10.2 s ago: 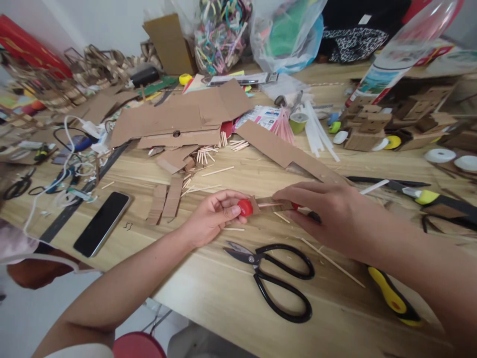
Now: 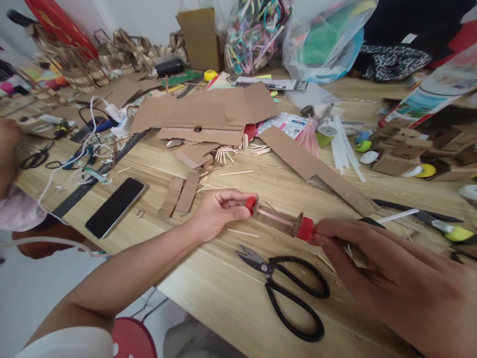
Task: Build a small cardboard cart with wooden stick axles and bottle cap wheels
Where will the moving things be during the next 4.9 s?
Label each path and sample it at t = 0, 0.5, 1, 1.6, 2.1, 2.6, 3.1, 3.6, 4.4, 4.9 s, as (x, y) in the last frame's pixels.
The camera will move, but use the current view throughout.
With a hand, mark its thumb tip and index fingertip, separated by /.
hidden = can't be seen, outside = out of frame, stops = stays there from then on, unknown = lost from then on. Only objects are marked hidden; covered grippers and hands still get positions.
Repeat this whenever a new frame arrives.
U-shaped cardboard axle bracket: (277, 220) (277, 219) (278, 218) (278, 220) (274, 207) (272, 209) (272, 211) (278, 215) (283, 227) (282, 226)
shallow red bottle cap: (250, 205) (251, 204) (252, 206) (252, 208) (248, 197) (248, 196) (249, 198) (253, 203) (256, 214) (251, 214)
deep red bottle cap: (306, 230) (305, 228) (307, 227) (306, 226) (305, 215) (299, 214) (298, 215) (306, 220) (316, 231) (314, 230)
wooden axle stick: (277, 218) (277, 218) (278, 217) (277, 219) (274, 205) (274, 205) (273, 207) (279, 210) (284, 223) (281, 223)
left hand: (254, 214)/(250, 197) (256, 215)/(251, 196) (260, 218)/(253, 199) (263, 225)/(254, 198) (254, 206)/(249, 189) (251, 199)/(248, 189) (255, 200)/(249, 191) (257, 206)/(253, 196) (268, 233)/(262, 209) (266, 233)/(262, 210)
right hand: (326, 222)/(317, 233) (323, 223)/(315, 231) (325, 219)/(318, 232) (315, 216)/(313, 229) (310, 213)/(306, 217) (312, 218)/(306, 213) (304, 226)/(300, 204) (323, 219)/(319, 231) (319, 231)/(321, 250) (306, 219)/(321, 251)

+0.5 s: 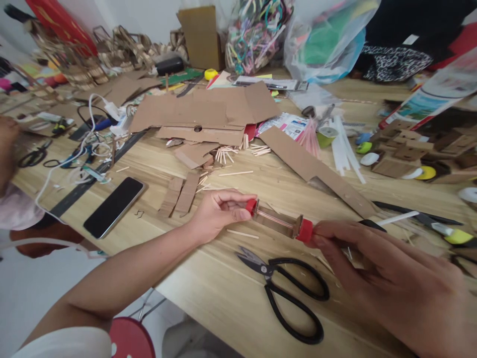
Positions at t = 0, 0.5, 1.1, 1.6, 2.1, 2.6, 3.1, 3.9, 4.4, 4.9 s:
U-shaped cardboard axle bracket: (277, 221) (279, 220) (278, 222) (274, 209) (273, 211) (272, 213) (279, 217) (284, 229) stops
shallow red bottle cap: (251, 206) (253, 208) (252, 210) (248, 198) (249, 197) (249, 199) (254, 204) (257, 215) stops
deep red bottle cap: (306, 231) (308, 229) (307, 229) (306, 217) (300, 216) (299, 217) (307, 222) (317, 233) stops
wooden axle stick: (278, 220) (279, 219) (278, 221) (275, 207) (274, 207) (274, 209) (280, 212) (284, 225) stops
left hand: (257, 216)/(251, 198) (260, 220)/(253, 200) (264, 227)/(255, 200) (255, 208)/(250, 190) (251, 201)/(248, 190) (255, 201)/(250, 192) (258, 208)/(253, 197) (269, 235)/(263, 210) (267, 235)/(263, 212) (265, 230)/(261, 213)
right hand: (325, 226)/(316, 234) (327, 222)/(319, 234) (316, 218)/(313, 231) (311, 215)/(307, 219) (313, 220)/(307, 215) (305, 228)/(301, 207) (324, 222)/(320, 233) (320, 234)/(322, 253) (307, 222)/(321, 254) (307, 225)/(316, 254)

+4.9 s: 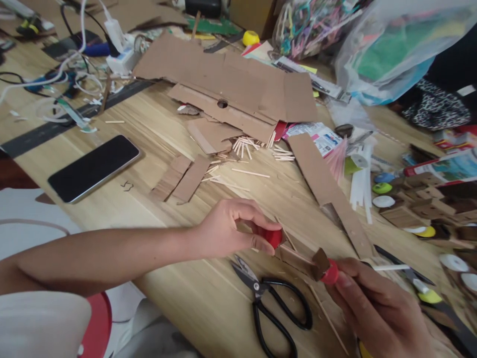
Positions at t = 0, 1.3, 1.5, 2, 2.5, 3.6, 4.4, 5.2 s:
U-shaped cardboard axle bracket: (300, 261) (301, 251) (302, 250) (299, 248) (300, 240) (311, 292) (319, 298) (325, 296)
shallow red bottle cap: (273, 237) (277, 231) (279, 227) (280, 227) (277, 217) (305, 268) (308, 268) (305, 251)
deep red bottle cap: (330, 272) (325, 267) (323, 266) (319, 261) (318, 257) hidden (315, 312) (324, 313)
wooden axle stick: (300, 256) (299, 247) (300, 243) (297, 241) (298, 234) hidden hidden (309, 278)
left hand: (284, 258)/(284, 237) (286, 249)/(292, 226) (284, 246)/(289, 219) (281, 240)/(286, 219) (288, 248)/(282, 216) (303, 278)/(302, 264) (309, 287)/(300, 271) (327, 290)/(302, 255)
right hand: (331, 266)/(320, 290) (327, 258)/(327, 293) (327, 259)/(316, 282) (329, 264)/(311, 265) (331, 263)/(311, 266) (307, 275)/(302, 267) (316, 277)/(301, 266) (337, 266)/(311, 246)

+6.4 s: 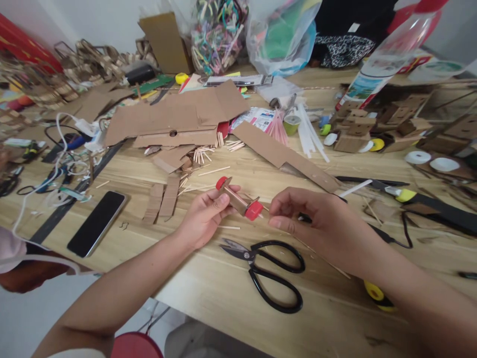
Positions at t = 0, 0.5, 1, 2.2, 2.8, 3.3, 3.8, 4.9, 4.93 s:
U-shaped cardboard axle bracket: (237, 200) (245, 203) (241, 200) (230, 207) stops
deep red bottle cap: (254, 211) (264, 214) (267, 212) (274, 206) (259, 229) (260, 232) stops
wooden axle stick: (238, 197) (244, 202) (244, 197) (247, 197) (248, 230) (251, 234) stops
left hand: (233, 194)/(236, 191) (238, 200)/(235, 194) (235, 197)/(233, 190) (225, 201)/(231, 190) (244, 225)/(246, 237) (237, 228)/(241, 248) stops
right hand: (265, 216)/(270, 221) (259, 218)/(267, 218) (265, 218)/(271, 213) (271, 211)/(267, 204) (260, 230)/(251, 232) (266, 234)/(255, 241) (266, 235)/(257, 243) (269, 238)/(266, 249) (269, 237)/(267, 249)

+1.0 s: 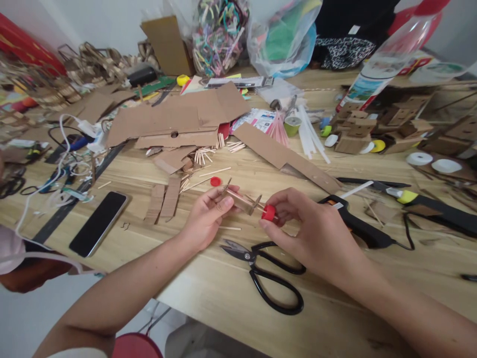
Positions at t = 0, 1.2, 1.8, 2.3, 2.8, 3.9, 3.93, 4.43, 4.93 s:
U-shaped cardboard axle bracket: (242, 201) (231, 208) stops
deep red bottle cap: (268, 213) (275, 207) (259, 230) (261, 233) (262, 234) (265, 237) (264, 236) (274, 232) (315, 189)
wooden axle stick: (245, 198) (248, 198) (249, 231) (251, 235) (252, 236) (254, 237) (253, 236) (252, 229) (205, 171)
left hand: (236, 198)/(234, 190) (226, 202)/(232, 191) (245, 226)/(247, 238) (237, 229)/(242, 249) (237, 227)/(240, 249) (237, 230)/(242, 249) (238, 230)/(242, 249) (225, 217)/(237, 231) (201, 178)/(207, 181)
right hand: (265, 219)/(272, 214) (272, 212)/(267, 205) (261, 231)/(252, 232) (267, 235)/(255, 242) (267, 236)/(258, 244) (270, 239)/(267, 250) (270, 238)/(268, 250) (281, 223)/(273, 229) (296, 194)/(294, 188)

